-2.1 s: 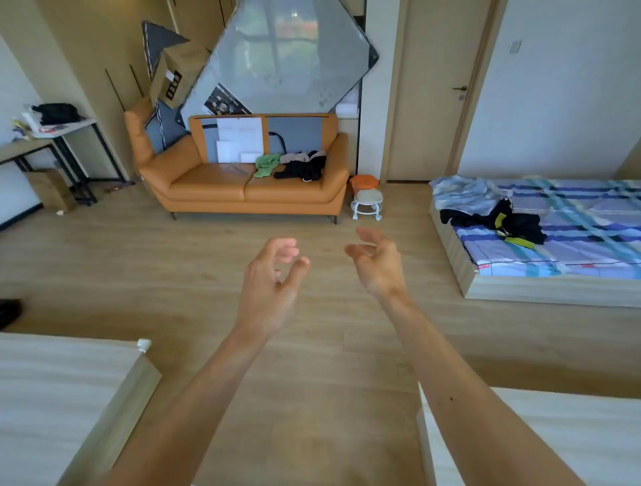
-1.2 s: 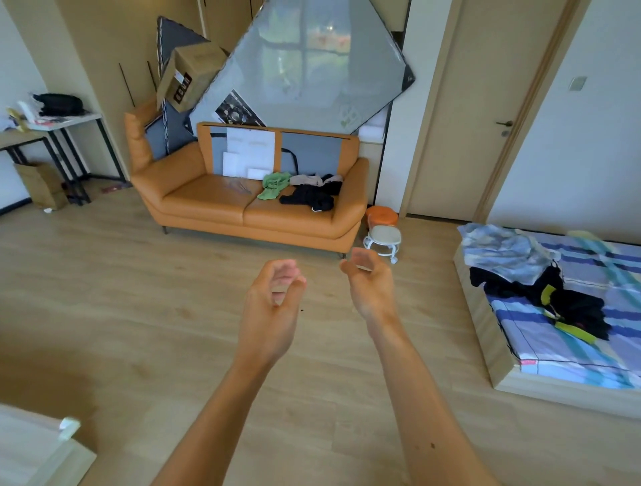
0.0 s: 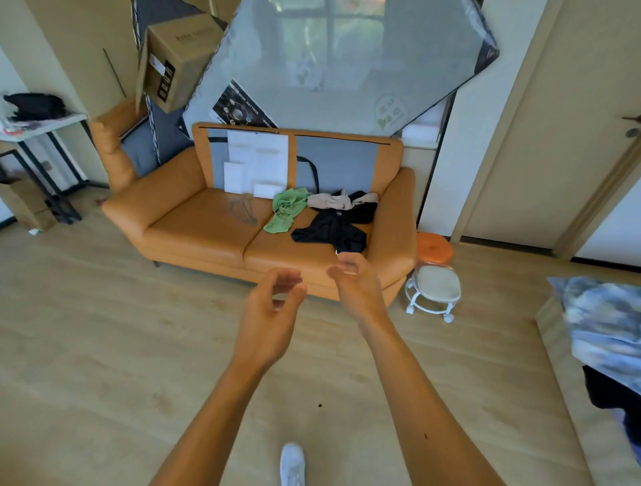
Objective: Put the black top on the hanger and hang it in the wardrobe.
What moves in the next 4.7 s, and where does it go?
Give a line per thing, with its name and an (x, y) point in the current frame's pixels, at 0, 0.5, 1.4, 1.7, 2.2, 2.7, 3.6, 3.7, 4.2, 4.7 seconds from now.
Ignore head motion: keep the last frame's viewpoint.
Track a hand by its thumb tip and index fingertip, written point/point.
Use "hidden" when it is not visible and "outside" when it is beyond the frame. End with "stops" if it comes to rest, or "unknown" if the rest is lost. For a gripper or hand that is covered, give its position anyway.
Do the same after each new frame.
black top with white-trimmed collar: (330, 231) (330, 231) (330, 231) (330, 231) (336, 233) (330, 213) (289, 131) (286, 123) (277, 95) (291, 88)
left hand: (301, 284)/(304, 275) (290, 188)/(292, 186) (318, 171)/(319, 172) (321, 184)/(322, 185) (318, 198)/(319, 199) (322, 185)/(321, 186) (284, 83)/(283, 91) (281, 65)/(280, 75) (275, 18)/(272, 28) (266, 25)/(270, 23)
right hand: (329, 265)/(337, 254) (308, 190)/(317, 190) (328, 193)/(334, 196) (333, 213)/(339, 213) (331, 242)/(338, 242) (331, 202)/(331, 198) (291, 72)/(295, 71) (287, 64)/(293, 58) (286, 28)/(289, 32) (276, 17)/(282, 18)

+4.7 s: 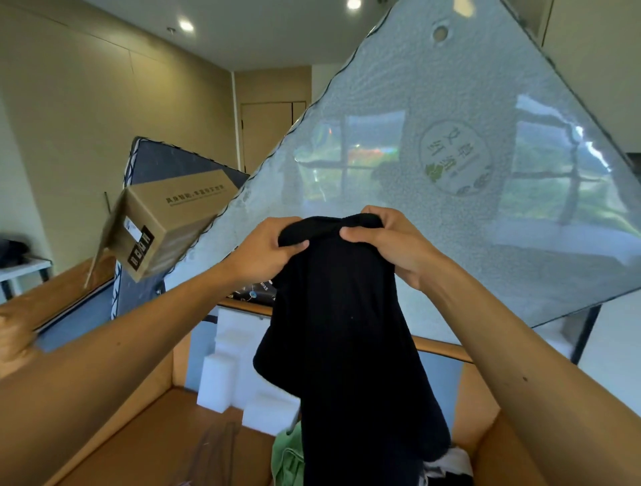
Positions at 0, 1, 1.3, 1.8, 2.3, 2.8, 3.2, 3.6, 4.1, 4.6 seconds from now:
black top with white-trimmed collar: (346, 346) (331, 337) (299, 345) (295, 355) (296, 369) (273, 379) (278, 359) (288, 364) (316, 385) (292, 352)
left hand: (306, 239)/(315, 232) (281, 200)/(302, 199) (296, 210)/(315, 215) (275, 217)/(284, 235) (289, 240)/(297, 252) (288, 233)/(289, 249) (269, 214)/(274, 224) (273, 217)/(258, 223) (313, 292)/(305, 260) (280, 221)/(294, 223)
right hand: (338, 232)/(354, 233) (367, 228)/(388, 231) (321, 270)/(322, 252) (322, 254)/(311, 254) (338, 276)/(327, 270) (347, 246)/(358, 235) (230, 436)/(267, 344) (314, 296)/(302, 302) (314, 253)/(314, 252) (333, 323)/(335, 319)

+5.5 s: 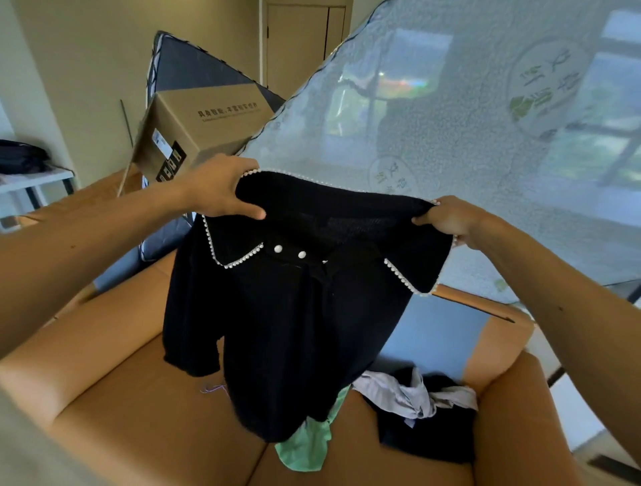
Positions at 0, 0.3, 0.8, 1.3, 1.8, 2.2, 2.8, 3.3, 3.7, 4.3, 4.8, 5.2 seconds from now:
black top with white-trimmed collar: (295, 301) (288, 295) (312, 296) (314, 298) (329, 287) (333, 285) (327, 279) (309, 264) (295, 265) (311, 295) (324, 285) (356, 275)
left hand: (264, 213)/(253, 192) (263, 195)/(257, 190) (344, 253)/(345, 237) (341, 185)/(341, 204) (339, 218)/(346, 220) (338, 179)/(352, 196) (319, 173)/(335, 182) (313, 180)/(326, 188) (312, 175)/(327, 184) (340, 191)/(349, 205) (317, 258)/(300, 244) (302, 298)/(305, 300)
right hand: (413, 222)/(419, 224) (362, 196)/(356, 190) (317, 176)/(321, 176) (342, 254)/(333, 238) (373, 195)/(363, 183) (360, 218)/(367, 215) (376, 205)/(356, 204) (391, 185)/(416, 170) (338, 263)/(333, 227) (314, 220)/(314, 182) (361, 181)/(350, 181) (414, 166)/(406, 160)

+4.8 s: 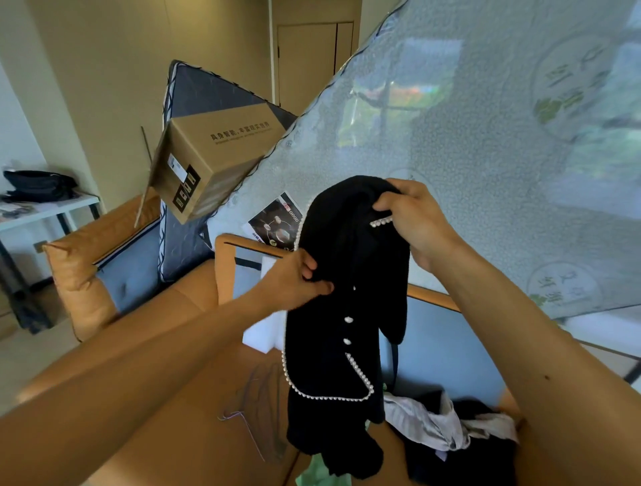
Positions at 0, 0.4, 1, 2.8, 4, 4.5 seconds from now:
black top with white-trimmed collar: (340, 321) (376, 307) (381, 326) (212, 385) (199, 371) (228, 289)
teal wire hanger: hidden hidden hidden hidden (283, 334) (309, 226)
left hand: (332, 289)/(313, 272) (318, 328)/(322, 332) (361, 198)/(369, 223) (202, 352)/(201, 359) (214, 356)/(213, 357) (245, 262)/(253, 254)
right hand: (378, 205)/(365, 206) (437, 187)/(427, 181) (467, 282)/(460, 270) (277, 385)/(278, 384) (290, 339)/(284, 345) (325, 237)/(315, 243)

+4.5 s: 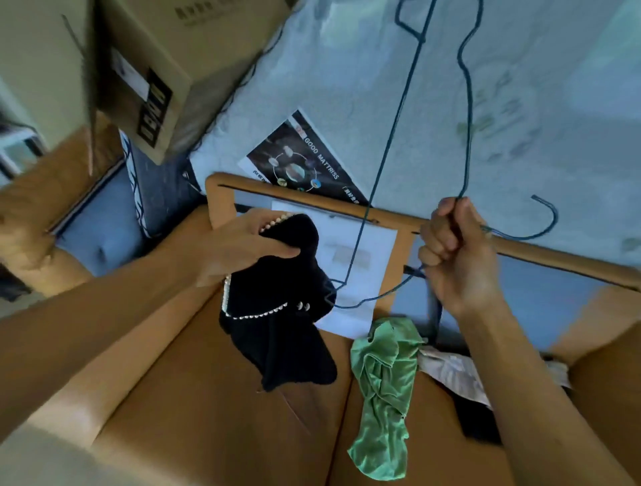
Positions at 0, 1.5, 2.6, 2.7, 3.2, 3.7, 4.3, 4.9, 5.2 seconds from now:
black top with white-trimmed collar: (280, 306) outside outside outside outside outside outside outside outside
teal wire hanger: (421, 180) outside hidden hidden outside outside outside outside hidden
left hand: (306, 257)/(308, 233) outside unknown

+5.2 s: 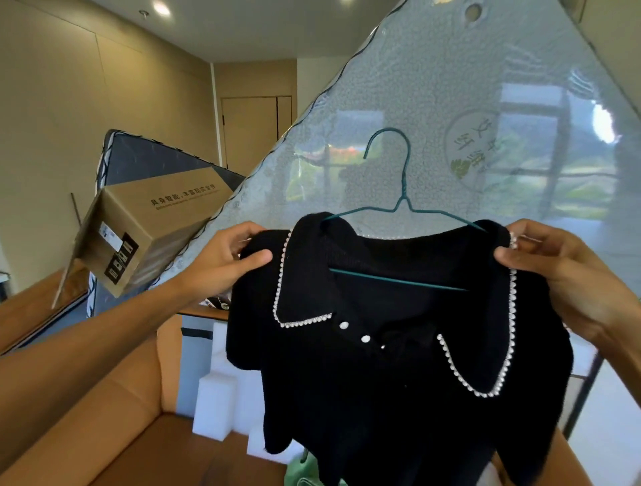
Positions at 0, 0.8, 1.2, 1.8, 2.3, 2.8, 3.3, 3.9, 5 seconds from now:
black top with white-trimmed collar: (391, 371) (356, 371) (206, 369) outside outside outside outside outside outside
teal wire hanger: (401, 235) (338, 215) (180, 205) outside outside outside outside outside outside
left hand: (275, 254)/(272, 245) (231, 208)/(232, 215) (31, 211)/(33, 244) outside unknown
right hand: (498, 255)/(506, 245) (414, 220)/(428, 226) (309, 228)/(295, 235) outside outside outside outside outside outside

